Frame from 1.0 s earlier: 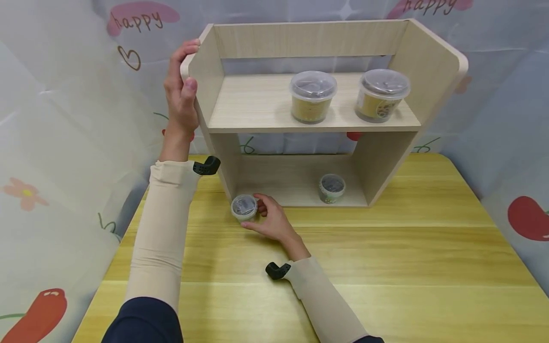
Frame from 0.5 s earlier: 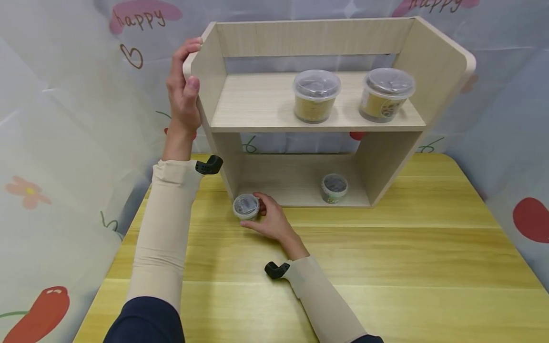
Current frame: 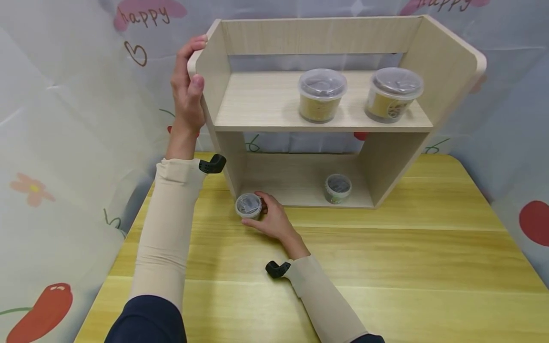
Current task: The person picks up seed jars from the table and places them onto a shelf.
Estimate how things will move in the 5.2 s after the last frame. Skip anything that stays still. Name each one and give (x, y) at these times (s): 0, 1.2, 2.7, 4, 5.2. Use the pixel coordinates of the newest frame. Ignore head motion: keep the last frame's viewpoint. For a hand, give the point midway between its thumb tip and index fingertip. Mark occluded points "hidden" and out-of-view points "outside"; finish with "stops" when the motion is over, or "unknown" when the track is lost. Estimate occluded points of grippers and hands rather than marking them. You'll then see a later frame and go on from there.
small seed jar with clear lid: (249, 206) (253, 204) (286, 194) (295, 187) (296, 185)
right hand: (252, 207) (256, 206) (288, 196) (297, 188) (297, 186)

